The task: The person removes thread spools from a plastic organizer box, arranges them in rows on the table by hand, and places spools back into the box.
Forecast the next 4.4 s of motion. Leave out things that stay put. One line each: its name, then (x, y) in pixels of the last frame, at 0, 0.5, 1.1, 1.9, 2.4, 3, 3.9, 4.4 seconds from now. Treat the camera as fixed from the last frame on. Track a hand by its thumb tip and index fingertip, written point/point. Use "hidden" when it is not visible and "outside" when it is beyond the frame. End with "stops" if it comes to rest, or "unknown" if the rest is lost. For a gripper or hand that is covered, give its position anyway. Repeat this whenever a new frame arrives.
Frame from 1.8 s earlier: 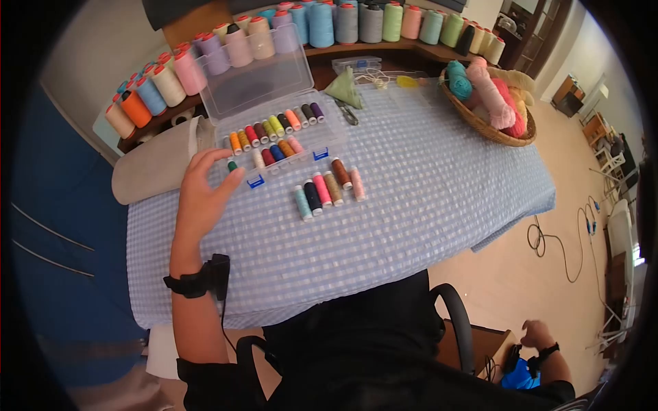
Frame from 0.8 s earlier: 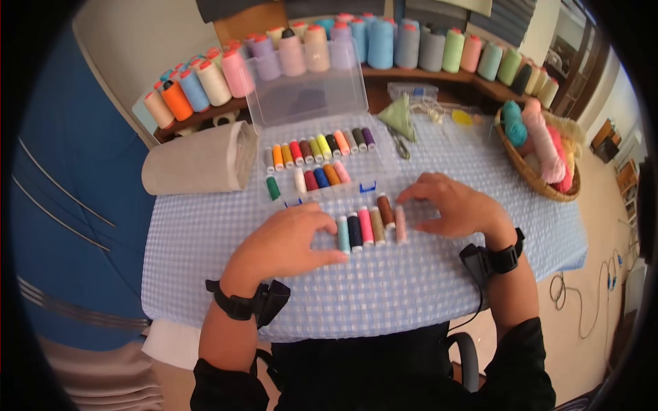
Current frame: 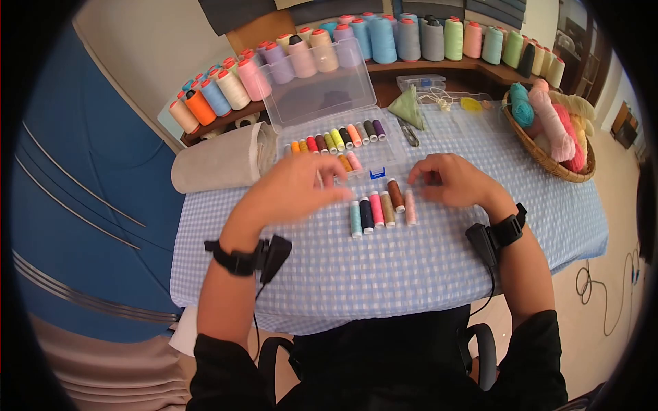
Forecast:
ochre thread spool: (345, 163) hidden hidden (337, 226) stops
light pink thread spool: (355, 161) (354, 160) (351, 160) (348, 223) stops
left hand: (348, 200)/(340, 182) (351, 177)/(354, 158) (347, 170)/(353, 155) (339, 242)/(350, 219) (311, 195)/(311, 169) (325, 182)/(326, 154) (319, 187)/(329, 160) (331, 183)/(333, 160)
right hand: (424, 195)/(414, 182) (423, 187)/(418, 177) (420, 187)/(418, 178) (419, 186)/(417, 177) (412, 196)/(395, 180) (412, 190)/(400, 180) stops

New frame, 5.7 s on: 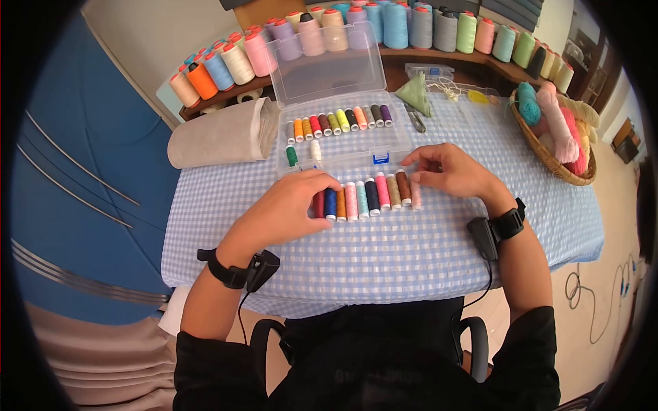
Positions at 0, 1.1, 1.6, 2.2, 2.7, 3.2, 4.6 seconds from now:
dark grey-green thread spool: (376, 115) (377, 117) (377, 110) (425, 186) stops
purple thread spool: (386, 114) (385, 114) (386, 108) (434, 185) stops
salmon orange thread spool: (360, 117) (360, 117) (360, 117) (360, 117) (360, 117) (359, 120) (441, 185)
grey thread spool: (368, 116) (368, 116) (368, 116) (368, 116) (384, 117) (366, 117) (452, 186)
left hand: (326, 222)/(335, 192) (289, 144)/(288, 142) stops
right hand: (415, 178)/(407, 169) (383, 133)/(376, 105) (389, 129)/(380, 101) (432, 207)/(421, 167) (394, 130)/(389, 114) (370, 135)/(363, 108) (362, 132)/(362, 109)

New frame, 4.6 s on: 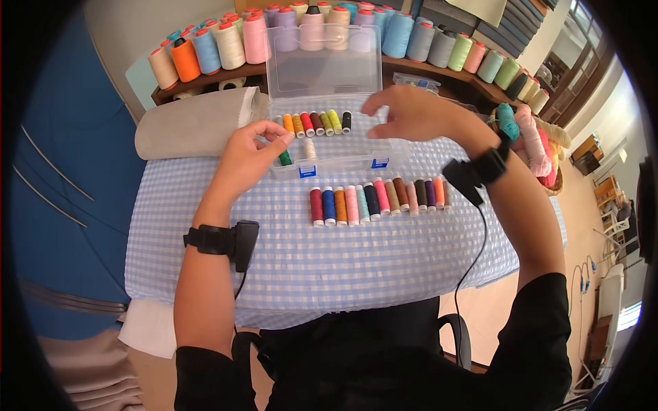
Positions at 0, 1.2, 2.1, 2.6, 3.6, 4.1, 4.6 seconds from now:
purple thread spool: (430, 194) (430, 194) (430, 194) (430, 194) (440, 202) (358, 271) (329, 259)
salmon orange thread spool: (439, 192) (439, 192) (439, 192) (438, 193) (448, 201) (370, 269) (360, 267)
grey thread spool: (447, 193) (447, 193) (447, 193) (446, 194) (456, 202) (381, 271) (373, 271)
neon yellow thread spool: (335, 121) (396, 115) (453, 190) (454, 194) hidden hidden (346, 267)
black thread spool: (347, 121) (406, 113) (461, 189) (461, 195) hidden hidden hidden
right hand: (371, 135)/(368, 112) (405, 128)/(394, 104) (457, 215)/(444, 172) (445, 224)/(439, 173) (444, 223)/(443, 188) (372, 288)/(360, 246) (361, 284)/(344, 237)

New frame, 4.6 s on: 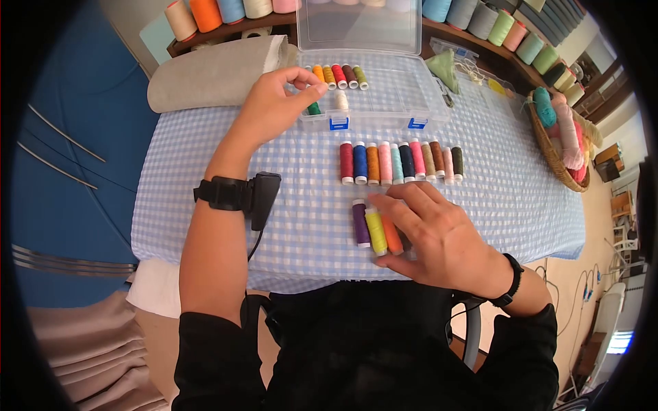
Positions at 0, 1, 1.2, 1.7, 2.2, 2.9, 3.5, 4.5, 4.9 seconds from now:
purple thread spool: (361, 223) (361, 223) (361, 223) (354, 207) (355, 217) stops
salmon orange thread spool: (392, 234) (384, 210) stops
grey thread spool: (405, 240) (406, 226) (397, 215) (396, 212) stops
neon yellow thread spool: (376, 232) (371, 215) stops
black thread spool: hidden (419, 225) (409, 215) (410, 212) stops
white thread spool: (341, 101) (341, 101) (341, 101) (341, 101) (341, 101) (343, 101) (441, 219) (456, 212) (456, 212)
emerald green thread spool: (314, 108) (314, 108) (314, 108) (314, 108) (314, 108) (314, 108) (314, 108) (313, 100) (430, 144)
left hand: (323, 89)/(318, 89) (322, 89)/(319, 87) (323, 88)/(319, 88) (323, 90)/(318, 88) (336, 99)/(337, 85) (327, 100)/(345, 101) (418, 210)/(424, 205) (307, 111)/(316, 97) (434, 164)/(427, 135)
right hand: (390, 254)/(379, 198) (415, 250)/(400, 204) (405, 240)/(394, 198) (369, 247)/(371, 224) (486, 85)/(476, 92) (478, 90)/(469, 103) (477, 90)/(467, 105) stops

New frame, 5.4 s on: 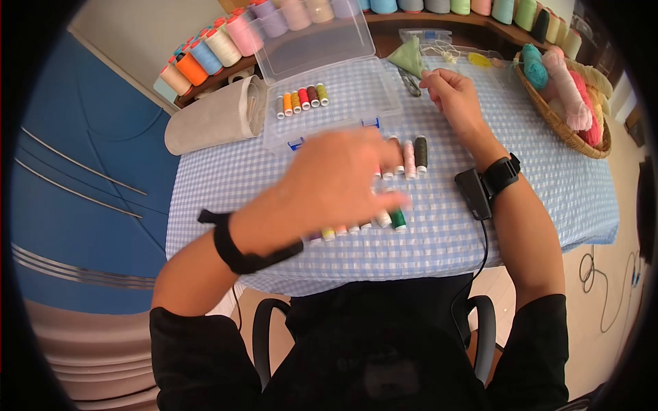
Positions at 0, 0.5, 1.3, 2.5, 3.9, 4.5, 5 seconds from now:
dark brown thread spool: (313, 96) (314, 95) (315, 95) (320, 95) (403, 206) stops
olive green thread spool: (322, 94) (323, 94) (323, 96) (329, 96) (418, 205) stops
left hand: (397, 202)/(385, 171) (319, 114)/(316, 90) (318, 110)/(321, 88) (330, 110)/(327, 92) (400, 230)/(419, 206) (366, 156)/(395, 155) (350, 145)/(383, 149)

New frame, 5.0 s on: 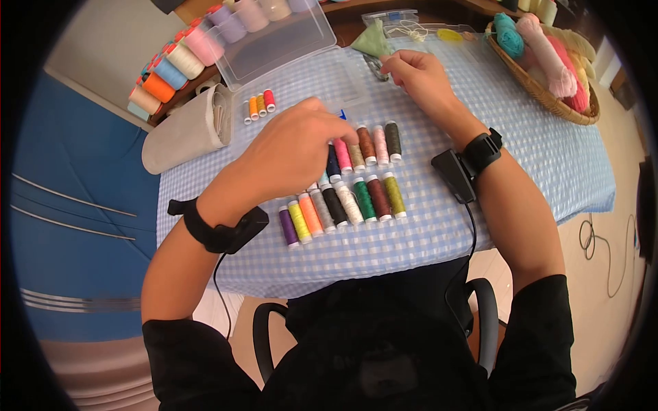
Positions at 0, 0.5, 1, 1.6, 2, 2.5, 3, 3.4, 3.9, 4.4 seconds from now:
bright red thread spool: (269, 100) (269, 100) (269, 100) (269, 100) (269, 100) (268, 100) (269, 92) (259, 148) (269, 181) (272, 180)
left hand: (313, 143)/(348, 142) (291, 151)/(319, 150) (280, 158)/(300, 163) (253, 157)/(273, 160) (257, 106)/(257, 91) (267, 111)/(268, 98) (261, 94)/(270, 92) (238, 177)/(251, 170) (255, 198)/(261, 178) (257, 116)/(258, 96)

